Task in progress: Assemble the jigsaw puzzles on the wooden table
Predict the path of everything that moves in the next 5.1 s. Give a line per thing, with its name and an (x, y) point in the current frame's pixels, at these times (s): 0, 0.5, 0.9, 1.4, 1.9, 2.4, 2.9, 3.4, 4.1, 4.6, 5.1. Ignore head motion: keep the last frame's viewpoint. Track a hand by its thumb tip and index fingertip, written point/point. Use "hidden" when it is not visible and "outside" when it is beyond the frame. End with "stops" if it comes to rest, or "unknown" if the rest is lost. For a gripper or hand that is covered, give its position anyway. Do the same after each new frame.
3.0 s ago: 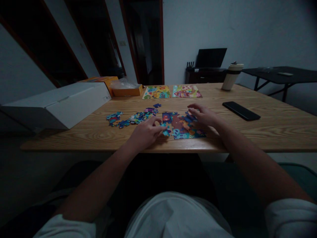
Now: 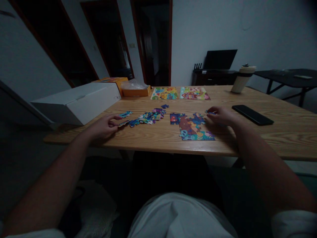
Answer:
red and teal puzzle piece: (123, 122) (125, 120) (159, 114) (175, 103) (177, 106) (177, 102) (180, 105) (179, 115) (171, 132) (170, 130) (173, 129)
blue patterned puzzle piece: (211, 113) (207, 110) (195, 107) (187, 103) (185, 105) (191, 98) (186, 103) (187, 106) stops
left hand: (120, 129)/(123, 120) (123, 124)/(127, 115) (157, 116)/(158, 110) (175, 103)/(170, 102) (177, 106)/(174, 106) (174, 104)/(175, 106) (177, 107)/(178, 107) (180, 116)/(180, 109) (170, 137)/(174, 130) (171, 134)/(173, 127) (175, 130)/(179, 129)
right hand: (207, 116)/(207, 114) (203, 111)/(202, 111) (192, 110)/(190, 108) (189, 104)/(185, 103) (191, 109)/(185, 105) (191, 100)/(190, 99) (186, 106)/(185, 103) (186, 107)/(185, 106) (188, 109)/(187, 107) stops

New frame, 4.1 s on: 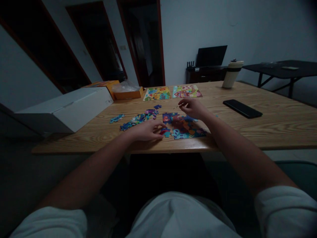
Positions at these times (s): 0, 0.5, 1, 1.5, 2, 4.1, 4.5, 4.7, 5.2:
blue patterned puzzle piece: (180, 106) (179, 106) (178, 107) (178, 107) (177, 108) (190, 104) (189, 108) stops
left hand: (163, 138)/(167, 130) (164, 135)/(165, 127) (168, 130)/(172, 129) (170, 132)/(172, 130) (170, 131)/(173, 128) (118, 126)/(117, 123) (125, 132)/(124, 124) (125, 129)/(124, 121) (127, 128)/(126, 121)
right hand: (180, 108)/(179, 106) (180, 108)/(179, 107) (180, 109)/(178, 107) (182, 107)/(180, 106) (181, 109)/(179, 109) (193, 106)/(192, 105) (190, 110)/(191, 106) stops

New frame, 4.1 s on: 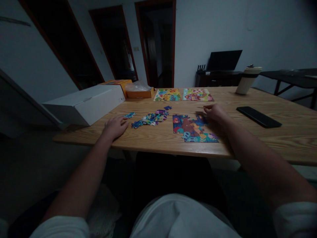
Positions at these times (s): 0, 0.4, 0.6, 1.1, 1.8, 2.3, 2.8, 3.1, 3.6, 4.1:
dark blue puzzle piece: (136, 125) (136, 125) (137, 123) (135, 123) (160, 117) (179, 112) (188, 104) (191, 106) (193, 117) (194, 118)
left hand: (129, 123)/(128, 120) (136, 129)/(135, 121) (136, 126)/(135, 118) (138, 125)/(137, 118) (135, 122)/(139, 116) (177, 107)/(179, 104) (185, 104)/(184, 104) (184, 107)/(185, 107) (188, 120)/(190, 119) (191, 123)/(192, 120)
right hand: (205, 109)/(203, 108) (201, 113)/(201, 110) (202, 113)/(202, 110) (202, 112)/(202, 110) (200, 110)/(198, 109) (182, 117)/(181, 109) (190, 102)/(190, 108) (193, 103)/(193, 107) (195, 114)/(192, 114) (195, 117)/(194, 117)

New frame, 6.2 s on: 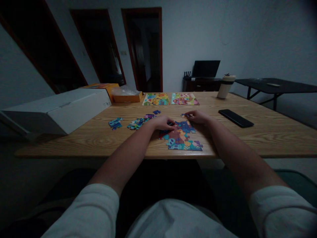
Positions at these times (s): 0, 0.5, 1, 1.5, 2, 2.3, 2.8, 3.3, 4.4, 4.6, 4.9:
blue and orange puzzle piece: (185, 115) (178, 119) (177, 121) (178, 122) (178, 121) (178, 120) (178, 120) hidden (178, 117) stops
left hand: (175, 130)/(176, 126) (177, 127)/(177, 121) (179, 132)/(179, 122) (181, 131)/(181, 120) (181, 132)/(178, 119) (180, 130)/(177, 119) (180, 129)/(179, 121) (174, 123)/(172, 118) (144, 125)/(144, 119) (144, 123)/(144, 119) (142, 122)/(143, 117)
right hand: (186, 118)/(185, 115) (182, 121)/(179, 120) (179, 121)/(178, 120) (179, 120)/(178, 119) (179, 122)/(176, 117) (178, 121)/(177, 117) (179, 122)/(177, 118) (175, 122)/(175, 116) (178, 122)/(178, 117) (179, 121)/(179, 117) (180, 119)/(180, 116)

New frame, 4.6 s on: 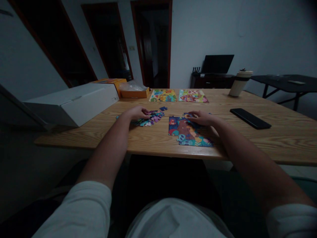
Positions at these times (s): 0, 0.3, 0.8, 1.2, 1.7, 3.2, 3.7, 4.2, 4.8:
turquoise patterned puzzle piece: (149, 113) (149, 111) (149, 105) (191, 106) (216, 141) (230, 131) stops
left hand: (150, 119)/(151, 115) (149, 118)/(150, 113) (150, 105)/(151, 104) (190, 116)/(192, 114) (191, 145)/(196, 133) (192, 142)/(193, 131) (159, 111)/(158, 105) (140, 121)/(139, 116) (142, 122)/(145, 113)
right hand: (187, 118)/(186, 114) (188, 117)/(188, 113) (192, 107)/(191, 105) (190, 110)/(186, 108) (217, 137)/(211, 136) (233, 127)/(229, 128) (213, 118)/(215, 114) (223, 109)/(222, 110) (216, 111)/(215, 110)

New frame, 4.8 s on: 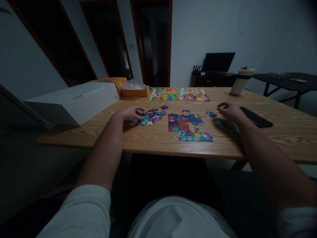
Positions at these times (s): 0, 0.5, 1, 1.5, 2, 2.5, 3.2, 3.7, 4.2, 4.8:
navy and green puzzle piece: (140, 113) (145, 103) (141, 100) (136, 108) hidden hidden (138, 108) stops
white and teal puzzle piece: hidden hidden hidden (139, 119) (140, 117) (147, 108) (210, 134) (212, 132) (214, 130) (214, 129)
left hand: (143, 120)/(145, 112) (147, 108)/(146, 102) (143, 105)/(141, 96) (140, 109)/(137, 105) (142, 117)/(142, 111) (152, 115)/(151, 108) (192, 140)/(195, 129) (188, 138)/(189, 127) unknown
right hand: (218, 110)/(217, 109) (215, 111)/(214, 110) (213, 111)/(213, 111) (212, 112)/(212, 112) (212, 112)/(211, 113) (207, 112)/(206, 113) (212, 131)/(207, 127) (213, 127)/(209, 124) (216, 126)/(216, 127) (217, 125)/(218, 125)

